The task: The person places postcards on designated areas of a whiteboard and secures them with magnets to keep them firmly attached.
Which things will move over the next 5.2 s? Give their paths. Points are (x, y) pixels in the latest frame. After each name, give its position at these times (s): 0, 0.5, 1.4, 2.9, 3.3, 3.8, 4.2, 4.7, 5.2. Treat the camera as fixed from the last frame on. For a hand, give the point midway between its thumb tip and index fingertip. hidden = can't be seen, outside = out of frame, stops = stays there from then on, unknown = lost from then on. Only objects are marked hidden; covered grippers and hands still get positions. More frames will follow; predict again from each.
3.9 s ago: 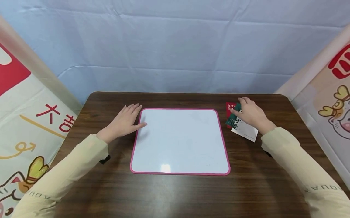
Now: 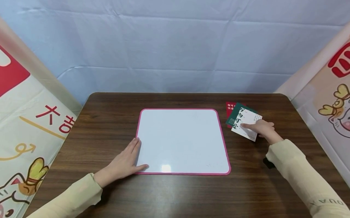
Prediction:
white postcard with calligraphy: (247, 124) (246, 124) (246, 122) (244, 113) (239, 109) (231, 107) (222, 108) (211, 109) (201, 110)
right hand: (256, 126) (255, 127) (258, 126) (256, 111) (251, 107) (243, 105) (234, 106) (224, 108) (213, 109)

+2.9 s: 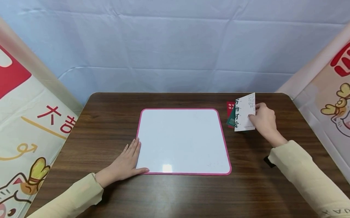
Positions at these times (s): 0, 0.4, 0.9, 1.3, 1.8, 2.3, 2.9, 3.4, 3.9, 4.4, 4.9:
white postcard with calligraphy: (245, 113) (240, 109) (232, 107) (223, 108) (212, 109) (201, 110) (190, 114) (184, 118) (179, 122) (174, 126) (169, 128)
right hand: (257, 111) (252, 107) (244, 105) (235, 106) (225, 108) (214, 109) (203, 112) (196, 116) (192, 118) (187, 122) (181, 125)

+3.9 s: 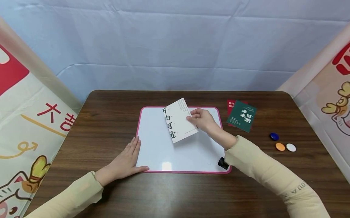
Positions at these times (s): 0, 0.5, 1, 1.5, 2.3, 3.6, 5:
white postcard with calligraphy: (179, 121) (175, 125) (169, 126) (165, 128) (159, 130) (155, 131) (153, 131)
right hand: (193, 117) (187, 120) (182, 124) (177, 128) (171, 130) (167, 132) (166, 134)

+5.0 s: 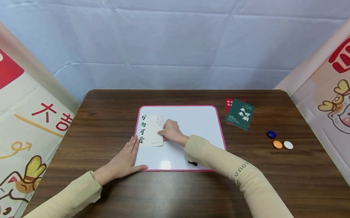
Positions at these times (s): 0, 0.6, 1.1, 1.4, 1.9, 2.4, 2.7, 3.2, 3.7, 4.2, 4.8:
right hand: (165, 134) (165, 133) (165, 134) (166, 132) (174, 131) (186, 131) (192, 131) (204, 128) (219, 126) (232, 124) (247, 125)

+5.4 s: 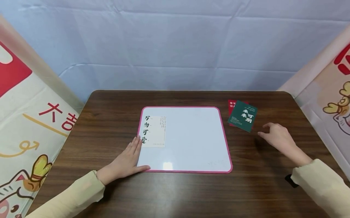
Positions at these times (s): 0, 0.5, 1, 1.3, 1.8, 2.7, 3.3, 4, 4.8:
blue round magnet: hidden hidden hidden hidden hidden (261, 131) (250, 126) (238, 124) (224, 121)
right hand: (265, 130) (271, 131) (275, 133) (275, 133) (275, 134) (264, 131) (253, 128) (239, 124) (226, 120)

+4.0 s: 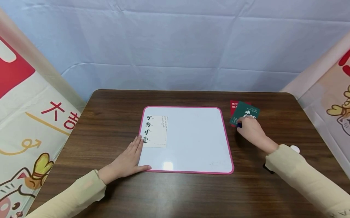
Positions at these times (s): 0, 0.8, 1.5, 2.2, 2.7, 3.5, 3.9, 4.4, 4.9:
blue round magnet: (240, 125) (226, 122) (217, 120) (206, 119) (199, 117) (186, 116) (179, 114) (171, 114) (163, 114)
right hand: (241, 125) (228, 121) (219, 119) (208, 119) (201, 117) (189, 115) (182, 115) (173, 114) (166, 114)

